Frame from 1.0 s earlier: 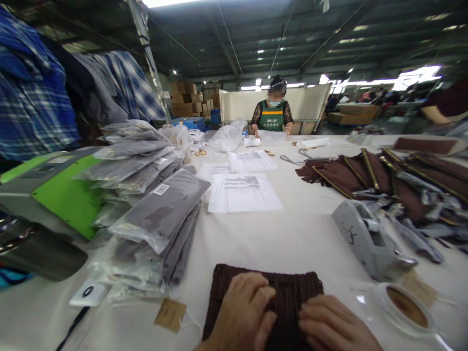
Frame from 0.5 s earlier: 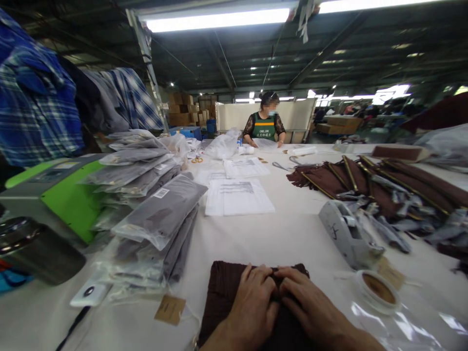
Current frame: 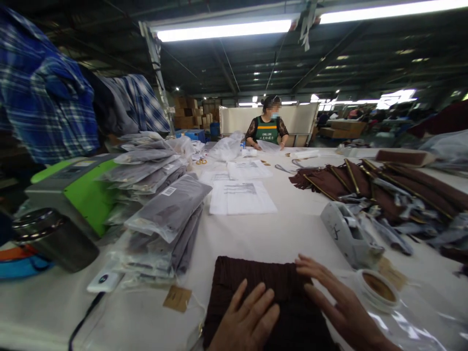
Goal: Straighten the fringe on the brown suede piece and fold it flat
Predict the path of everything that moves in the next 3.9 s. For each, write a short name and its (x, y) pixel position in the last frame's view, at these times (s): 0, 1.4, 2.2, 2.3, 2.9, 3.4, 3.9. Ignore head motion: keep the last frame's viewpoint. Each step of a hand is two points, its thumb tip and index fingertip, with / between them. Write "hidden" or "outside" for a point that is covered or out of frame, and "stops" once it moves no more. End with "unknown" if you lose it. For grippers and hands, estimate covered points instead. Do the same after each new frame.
brown cardboard hang tag: (178, 298) (180, 305) (213, 276) (217, 272) (236, 256) (244, 254) (244, 254)
plastic-wrapped wrist strap: hidden outside outside outside (206, 346) outside (269, 330)
left hand: (269, 328)/(277, 316) (165, 323)/(185, 287) (170, 308)/(177, 296) (168, 306)/(176, 295) (193, 349)/outside (219, 340)/(209, 341) (247, 340)/(241, 340)
right hand: (306, 289)/(297, 272) outside/(211, 315) (178, 326)/(167, 298) (180, 319)/(166, 292) (248, 258)/(244, 252) outside (270, 335)/(260, 328)

